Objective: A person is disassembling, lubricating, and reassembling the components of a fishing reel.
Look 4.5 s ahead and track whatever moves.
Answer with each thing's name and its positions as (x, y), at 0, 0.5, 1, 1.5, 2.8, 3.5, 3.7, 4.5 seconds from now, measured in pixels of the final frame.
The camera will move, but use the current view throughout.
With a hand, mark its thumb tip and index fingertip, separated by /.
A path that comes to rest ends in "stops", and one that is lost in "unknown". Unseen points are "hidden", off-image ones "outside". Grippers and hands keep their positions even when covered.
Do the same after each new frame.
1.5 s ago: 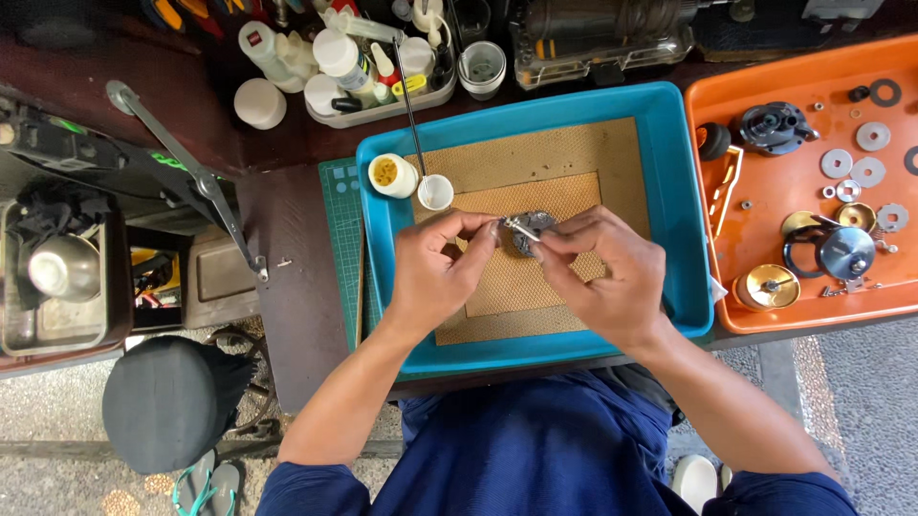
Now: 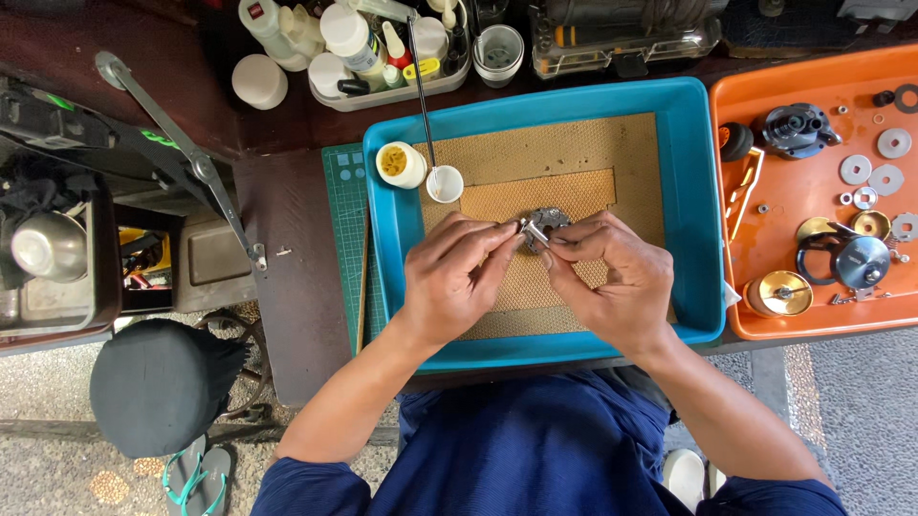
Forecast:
small silver metal shaft: (535, 232) (531, 239) (540, 240) (579, 232) (567, 212) stops
left hand: (514, 233)/(523, 228) (511, 242)/(513, 232) (517, 241)/(521, 230) (546, 228)/(556, 224) (557, 258)/(542, 206) stops
right hand: (548, 248)/(556, 252) (553, 249)/(549, 244) (566, 240)/(552, 239) (593, 230)/(580, 226) (572, 208)/(566, 208) (570, 215)/(561, 212) (568, 217)/(562, 211) (566, 212)/(572, 214)

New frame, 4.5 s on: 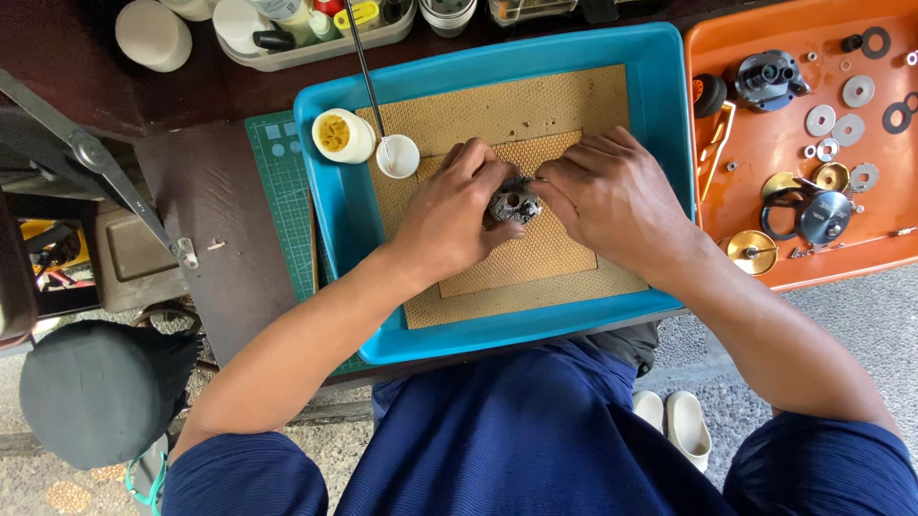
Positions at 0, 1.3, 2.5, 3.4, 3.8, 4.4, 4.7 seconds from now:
small silver metal shaft: (532, 179) hidden (553, 178) stops
black and yellow screwdriver: hidden hidden hidden (668, 164) (679, 178) (627, 183) (635, 184)
left hand: (525, 230)/(511, 180) (579, 147)/(578, 93) (558, 26)/(550, 37) (539, 113)/(537, 108) (529, 117)/(544, 96) (499, 107)/(519, 97) (505, 106)/(513, 91)
right hand: (538, 179)/(544, 180) outside/(733, 4) unknown

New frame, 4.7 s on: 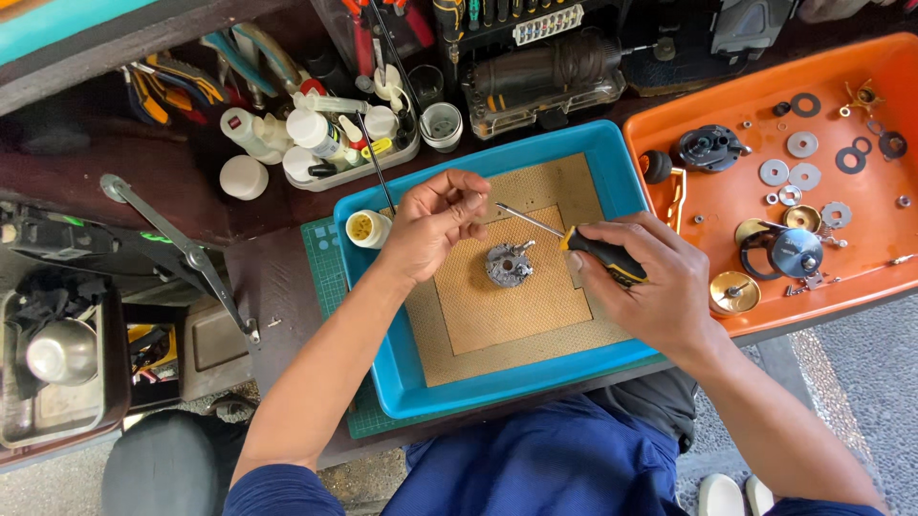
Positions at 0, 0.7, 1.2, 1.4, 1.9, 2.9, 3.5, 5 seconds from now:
dark grey round reel body: (506, 265) (506, 265) (506, 265) (506, 265) (506, 264) (450, 279) stops
small silver metal shaft: (526, 245) (526, 245) (526, 245) (526, 245) (524, 245) (479, 262) stops
black and yellow screwdriver: (575, 241) (570, 238) (568, 236) (567, 234) (593, 244) (531, 274) (526, 275) (510, 266)
tiny metal screw: hidden (489, 205) (494, 202) (495, 203) (520, 218) hidden hidden hidden
left hand: (480, 197)/(486, 186) (486, 206)/(492, 197) (486, 207)/(494, 194) (485, 208)/(494, 191) (537, 289)/(495, 237) (457, 300)/(447, 250) stops
right hand: (578, 246)/(578, 230) (576, 245)/(575, 229) (572, 241)/(570, 227) (571, 240)/(571, 222) (597, 250)/(598, 234) (538, 278)/(533, 267) (534, 276)/(526, 269) (509, 271)/(518, 259)

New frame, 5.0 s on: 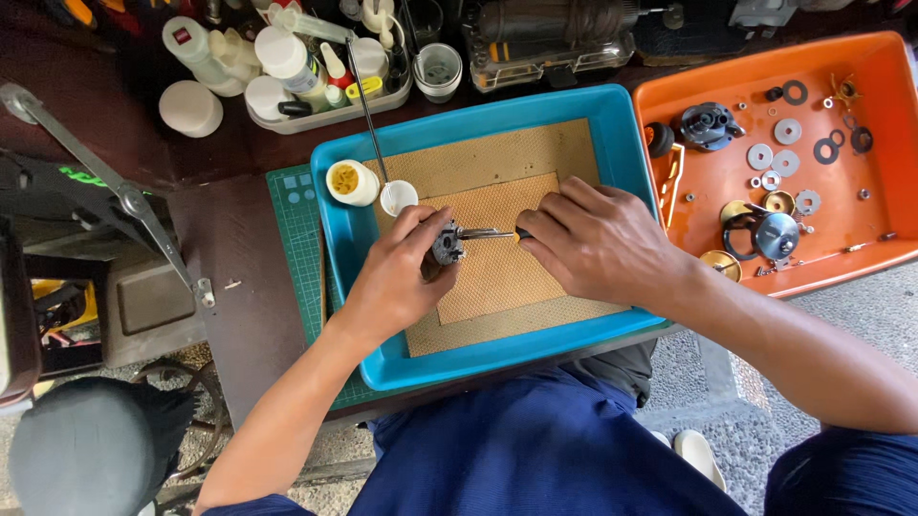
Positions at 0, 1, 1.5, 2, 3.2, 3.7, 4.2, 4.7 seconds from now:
right hand: (522, 240)/(530, 227) (511, 245)/(543, 230) (509, 243)/(540, 231) (504, 247)/(535, 230) (520, 250)/(539, 236) (520, 247)/(533, 239) (523, 253)/(535, 237) (524, 254)/(529, 235)

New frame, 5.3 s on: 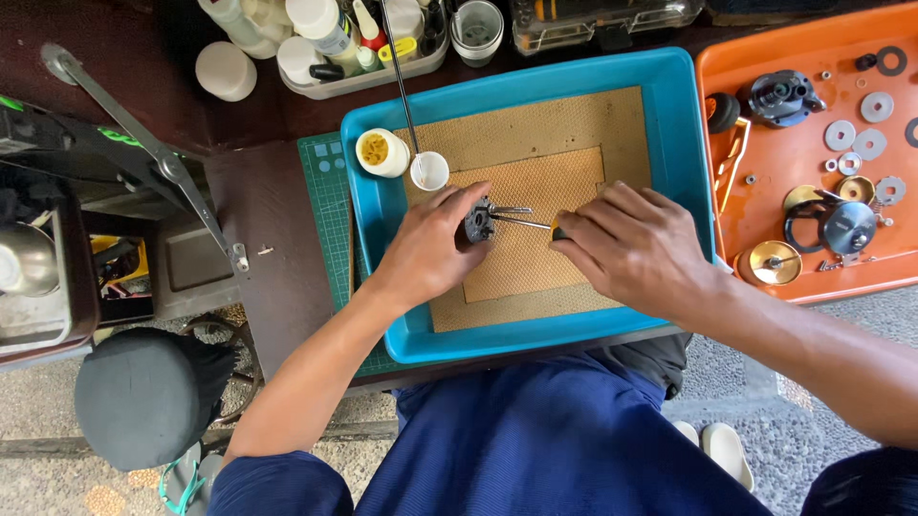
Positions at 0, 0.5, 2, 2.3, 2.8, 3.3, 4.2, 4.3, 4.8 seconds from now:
dark grey round reel body: (478, 222) (477, 223) (478, 219) (478, 217) (482, 215) (496, 206) (502, 194) (504, 195) (508, 207)
small silver metal shaft: (514, 209) (514, 209) hidden (510, 206) (515, 206) (533, 204) (540, 200) (541, 198) (548, 216)
black and yellow screwdriver: (558, 229) (558, 226) (538, 209) (544, 200) (560, 186) (581, 145) (583, 151) (589, 159) (566, 177)
left hand: (485, 240)/(489, 174) (484, 240)/(493, 175) (486, 240)/(486, 178) (491, 242)/(487, 183) (494, 239)/(494, 179) (501, 234)/(506, 177) (512, 226)/(517, 161) (515, 228)/(520, 163) (511, 237)/(528, 168)
right hand: (555, 234)/(561, 225) (558, 231)/(561, 222) (539, 206)/(543, 206) (537, 205)/(554, 216) (542, 204)/(545, 223) (565, 157)/(572, 142) (554, 165)/(551, 165) (549, 174)/(547, 178) (535, 200)/(544, 198)

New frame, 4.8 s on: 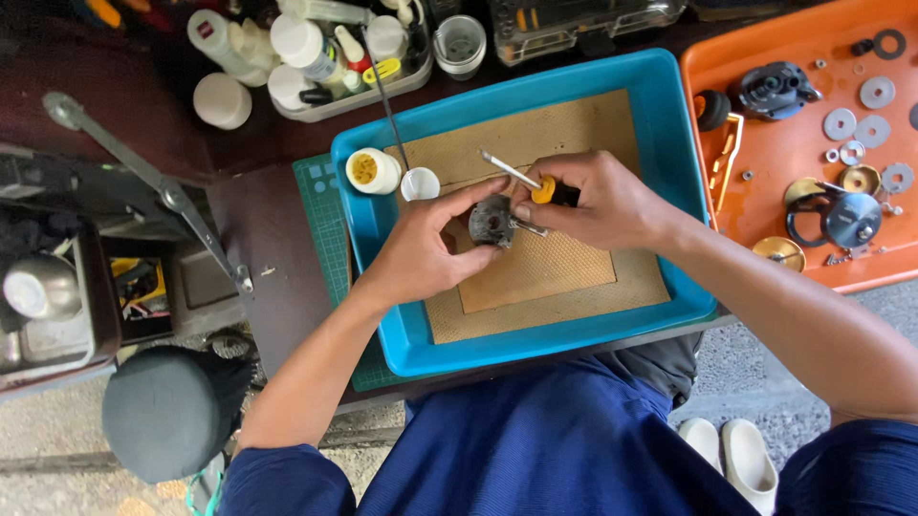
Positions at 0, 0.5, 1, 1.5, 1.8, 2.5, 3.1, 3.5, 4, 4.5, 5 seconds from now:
dark grey round reel body: (491, 221) (492, 236) (494, 242) (493, 240) (485, 229) (474, 220) (475, 222) (478, 225) stops
small silver metal shaft: (531, 228) (532, 245) (533, 252) (533, 250) (523, 236) (511, 223) stops
black and yellow screwdriver: (545, 189) (535, 221) (533, 224) (540, 215) (587, 185) (574, 213) (565, 215) (557, 225) stops
left hand: (496, 250)/(507, 182) (492, 265)/(513, 211) (492, 269)/(512, 215) (491, 273)/(510, 214) (496, 259)/(502, 201) (478, 248)/(487, 192) (480, 249)/(487, 195) (489, 255)/(488, 196) (492, 258)/(490, 196) stops
right hand: (517, 213)/(525, 211) (528, 233)/(517, 231) (523, 233)/(523, 233) (523, 233)/(524, 230) (575, 208)/(577, 154) (583, 217)/(584, 203) (574, 221)/(575, 205) (561, 221)/(563, 220) (566, 238)/(577, 217) (556, 239)/(575, 217) (551, 231)/(570, 223)

